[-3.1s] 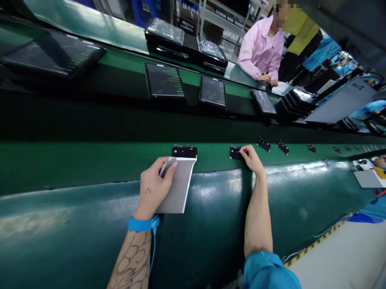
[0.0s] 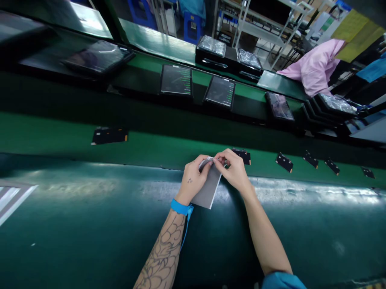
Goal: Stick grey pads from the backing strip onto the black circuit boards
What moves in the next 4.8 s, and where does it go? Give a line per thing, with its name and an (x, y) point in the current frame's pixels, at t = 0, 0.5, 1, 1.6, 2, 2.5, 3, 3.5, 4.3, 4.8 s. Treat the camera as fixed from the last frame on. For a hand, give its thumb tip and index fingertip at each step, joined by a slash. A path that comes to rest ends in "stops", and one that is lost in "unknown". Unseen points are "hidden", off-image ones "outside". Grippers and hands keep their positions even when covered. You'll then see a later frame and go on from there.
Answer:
right hand: (215, 160)/(214, 161) (251, 147)/(250, 148) (254, 153)/(255, 155) (259, 152)/(260, 151) (221, 159)/(217, 158) (215, 160)/(212, 161) (225, 153)/(225, 156) (266, 156)/(266, 159) (272, 157)/(271, 160) (285, 151)/(286, 153)

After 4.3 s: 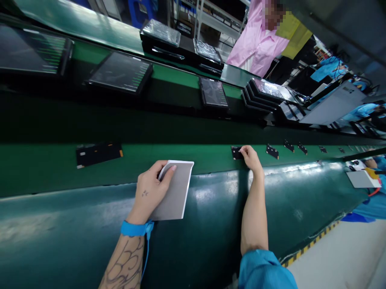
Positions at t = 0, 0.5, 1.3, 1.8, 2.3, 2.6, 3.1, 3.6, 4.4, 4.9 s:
grey pad backing strip: (174, 191) (174, 191) (172, 183) (124, 205) (109, 199) (109, 200) (114, 201) (113, 197) stops
left hand: (174, 167)/(172, 168) (174, 167)/(173, 167) (167, 161)/(168, 164) (121, 177)/(127, 174) (101, 172)/(109, 172) (104, 172)/(110, 173) (109, 173)/(114, 175) (107, 172)/(110, 172) stops
right hand: (241, 149)/(241, 152) (251, 142)/(252, 143) (181, 162)/(181, 154) (144, 173)/(149, 167) (135, 164)/(140, 162) (137, 165)/(142, 162) (144, 163)/(145, 164) (174, 151)/(177, 145) (176, 143)/(177, 145) unknown

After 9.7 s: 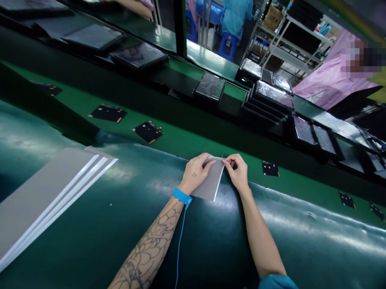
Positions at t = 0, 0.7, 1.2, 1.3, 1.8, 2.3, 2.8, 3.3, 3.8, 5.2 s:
grey pad backing strip: (209, 179) (209, 179) (213, 178) (215, 177) (191, 184) (207, 177) (207, 175) (202, 167) (193, 166) (175, 160)
black circuit board: (148, 132) (148, 132) (148, 132) (148, 132) (157, 135) (170, 138) (185, 142) stops
left hand: (213, 160)/(213, 161) (213, 160)/(213, 161) (215, 159)/(214, 160) (216, 159)/(214, 160) (192, 158)/(196, 159) (205, 159)/(210, 159) (206, 157)/(210, 158) (202, 151)/(201, 154) (194, 148)/(194, 151) (168, 143)/(167, 146)
right hand: (224, 160)/(225, 162) (225, 160)/(225, 162) (238, 154)/(240, 153) (232, 153)/(237, 147) (166, 147)/(171, 122) (181, 130)/(185, 133) (187, 134)/(190, 137) (213, 127)/(215, 128) (203, 143)/(204, 143) (200, 145)/(202, 147)

